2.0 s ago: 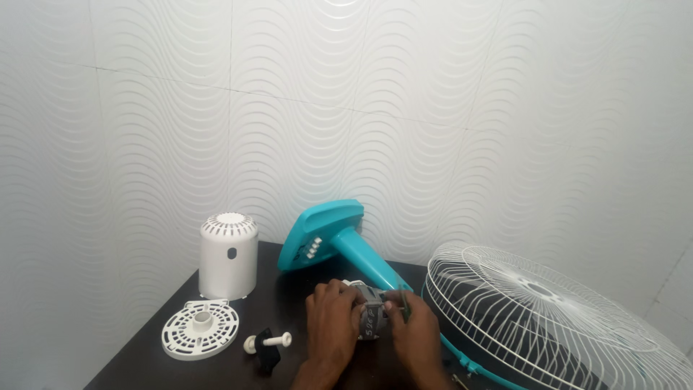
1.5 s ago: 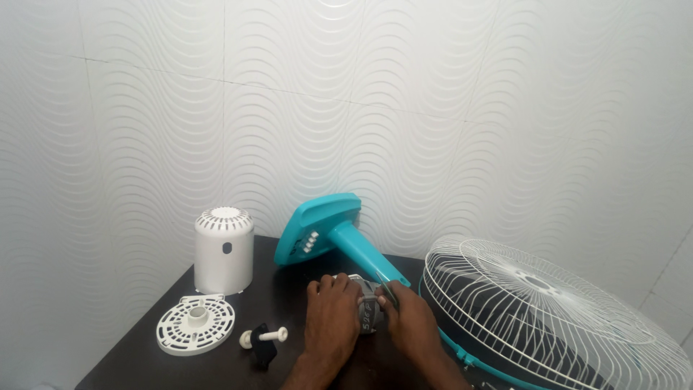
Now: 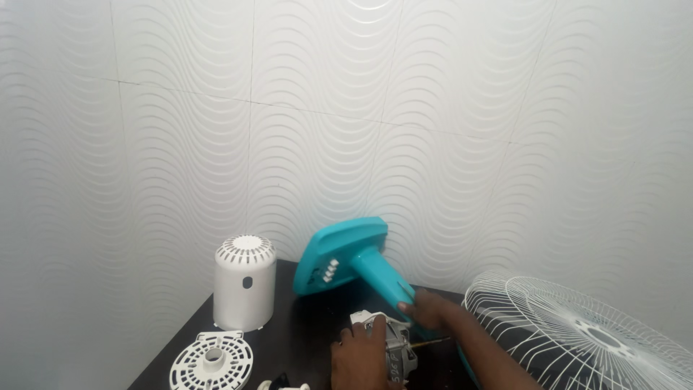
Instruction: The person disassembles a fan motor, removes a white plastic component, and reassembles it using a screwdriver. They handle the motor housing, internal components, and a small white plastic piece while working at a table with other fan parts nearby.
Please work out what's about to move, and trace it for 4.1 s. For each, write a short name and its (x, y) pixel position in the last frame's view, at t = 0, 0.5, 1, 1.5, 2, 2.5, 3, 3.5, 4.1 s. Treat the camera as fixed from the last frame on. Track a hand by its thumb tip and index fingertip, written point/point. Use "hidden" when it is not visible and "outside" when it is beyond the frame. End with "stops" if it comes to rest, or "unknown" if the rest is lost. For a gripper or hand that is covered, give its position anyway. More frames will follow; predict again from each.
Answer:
grey metal fan motor: (392, 351) (394, 354) (393, 348) (399, 350) (417, 333) (400, 332) (378, 327) (367, 325) (370, 330)
teal fan base with neck: (357, 259) (355, 250) (341, 245) (358, 248) (372, 262) (374, 276) (377, 283) stops
green screwdriver: (417, 257) (421, 232) (430, 207) (454, 202) (404, 161) (394, 190) (459, 282) (411, 345) (408, 351)
left hand: (399, 389)/(378, 319) (379, 347)/(377, 325) outside/(380, 318) (405, 382)/(389, 319) (432, 360)/(399, 311) (418, 359)/(382, 312) (399, 368)/(366, 303) (389, 366)/(358, 296) (383, 371)/(351, 299)
right hand: (397, 303)/(413, 301) (411, 244)/(419, 248) (418, 223)/(411, 222) (432, 221)/(425, 218) (408, 185)/(397, 187) (392, 208)/(386, 206) (445, 279)/(435, 285) (393, 343)/(389, 322) (392, 354)/(391, 326)

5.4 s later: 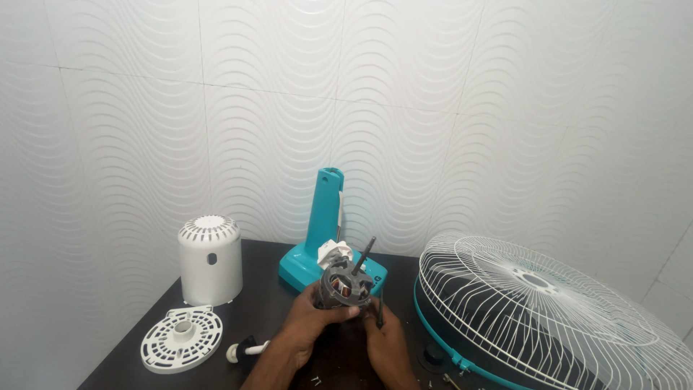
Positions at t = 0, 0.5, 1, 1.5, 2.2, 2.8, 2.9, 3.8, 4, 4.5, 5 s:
grey metal fan motor: (344, 287) (344, 291) (349, 294) (346, 296) (342, 297) (342, 303) (342, 305) (356, 305) (357, 305) (354, 301) (342, 299)
green screwdriver: (380, 312) (388, 313) (390, 315) (381, 317) (395, 317) (396, 319) (396, 322) (397, 313) (398, 311) (396, 306) (366, 306)
left hand: (356, 312)/(337, 285) (354, 313)/(339, 285) (348, 294)/(343, 288) (358, 305)/(347, 296) (353, 307)/(340, 288) (361, 327)/(331, 286) (363, 333)/(329, 288) (348, 336)/(313, 286) (344, 315)/(310, 283) (339, 307)/(313, 277) (332, 312)/(300, 280)
right hand: (366, 311)/(356, 298) (369, 313)/(363, 299) (371, 310)/(359, 305) (365, 318)/(351, 318) (377, 318)/(362, 315) (381, 319)/(369, 319) (383, 319)/(370, 317) (384, 304)/(370, 314) (381, 311)/(371, 319) (384, 301)/(368, 310) (340, 317)/(352, 282)

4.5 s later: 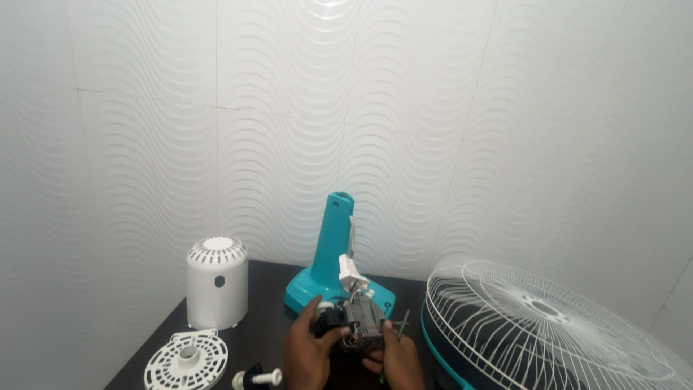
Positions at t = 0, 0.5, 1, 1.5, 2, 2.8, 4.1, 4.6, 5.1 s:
grey metal fan motor: (361, 323) (350, 322) (345, 330) (354, 337) (350, 317) (365, 311) (367, 334) stops
teal fan base with neck: (330, 263) (330, 263) (330, 263) (330, 263) (335, 260) (334, 237) (334, 245) stops
green screwdriver: (402, 328) (374, 329) (352, 334) (361, 342) (366, 328) (375, 304) (376, 323) stops
left hand: (347, 329)/(320, 297) (339, 334)/(307, 300) (315, 276)/(304, 246) (341, 265)/(301, 225) (340, 252)/(319, 228) (355, 236)/(354, 196) (364, 258)/(372, 245) (366, 269)/(374, 255) (350, 289)/(361, 270)
right hand: (390, 323)/(374, 331) (349, 340)/(361, 304) (341, 370)/(349, 293) (352, 376)/(357, 311) (352, 355)/(348, 288) (366, 347)/(364, 287) (372, 364)/(371, 326) (367, 358)/(365, 317) (365, 362)/(366, 313)

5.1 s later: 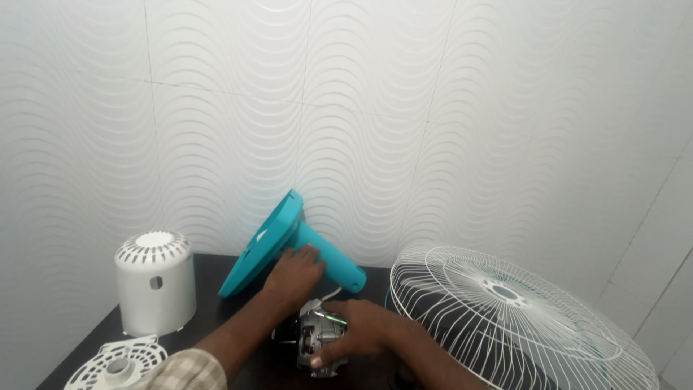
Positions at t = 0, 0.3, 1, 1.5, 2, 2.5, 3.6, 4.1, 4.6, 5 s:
green screwdriver: (334, 319) (337, 317) (330, 312) (298, 366) (256, 375) (260, 360) (278, 352) (293, 370) (294, 367) (275, 349)
black gearbox cover with white pin: (206, 388) (206, 388) (206, 388) (221, 382) (215, 386) outside (243, 360) (250, 363) stops
left hand: (308, 284)/(319, 263) (307, 282)/(307, 281) (302, 321)/(299, 303) (232, 371)/(236, 336) (230, 373)/(231, 377) (220, 372)/(228, 363) (218, 364)/(216, 311) (219, 380)/(214, 359) (229, 363)/(233, 337) (243, 371)/(243, 353)
right hand: (319, 365)/(323, 310) (319, 363)/(324, 307) (314, 363)/(327, 305) outside/(301, 382) (250, 386)/(257, 371) (256, 370)/(263, 359) (240, 387)/(255, 360) (274, 335)/(268, 363) (270, 334)/(268, 359) (252, 367)/(261, 357)

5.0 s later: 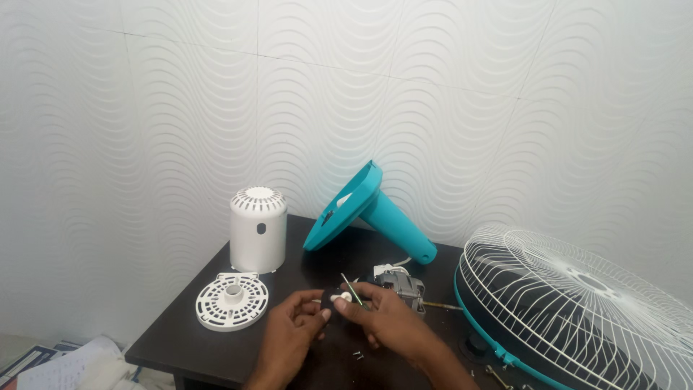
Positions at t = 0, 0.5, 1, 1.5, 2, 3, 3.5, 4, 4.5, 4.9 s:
green screwdriver: (356, 296) (354, 297) (353, 300) (353, 302) (345, 305) (379, 342) (399, 367) stops
black gearbox cover with white pin: (336, 299) (319, 301) (319, 297) (318, 296) (319, 298) (314, 300) (313, 298) (312, 296) (310, 292) (316, 291)
left hand: (328, 310)/(326, 297) (314, 309)/(303, 290) (314, 305)/(310, 301) (315, 307)/(310, 293) (315, 308)/(313, 303) (309, 309)/(308, 303) (309, 308)/(307, 303) (313, 308)/(308, 303) (306, 307)/(305, 298) (310, 302)/(304, 297)
right hand: (340, 305)/(342, 302) (333, 314)/(338, 302) (338, 328)/(348, 321) (334, 320)/(334, 314) (330, 318)/(339, 314) (381, 354)/(387, 343) (371, 353)/(383, 334) (320, 304)/(327, 299) (313, 307)/(321, 298) (323, 311)/(322, 294)

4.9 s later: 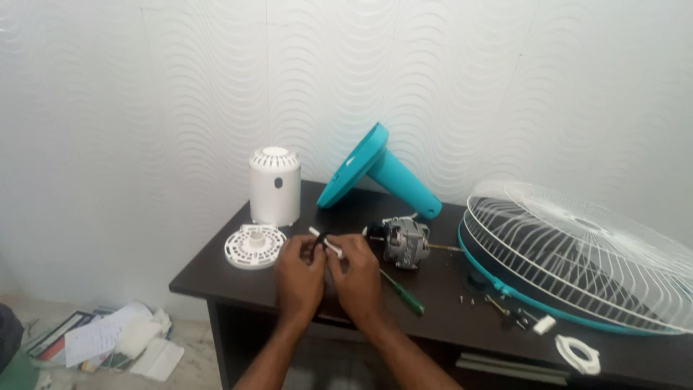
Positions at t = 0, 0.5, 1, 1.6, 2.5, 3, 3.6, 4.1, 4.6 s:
left hand: (318, 247)/(313, 243) (313, 247)/(308, 245) (312, 249)/(307, 248) (313, 250)/(312, 247) (313, 252)/(311, 250) (316, 253)/(317, 250) (322, 252)/(311, 237) (320, 254)/(325, 233) (321, 259)/(323, 242)
right hand: (329, 252)/(328, 238) (323, 254)/(326, 249) (324, 254)/(331, 253) (323, 258)/(328, 251) (322, 267)/(332, 263) (324, 262)/(334, 262) (344, 247)/(338, 266) (339, 249)/(333, 249) (323, 260)/(331, 242)

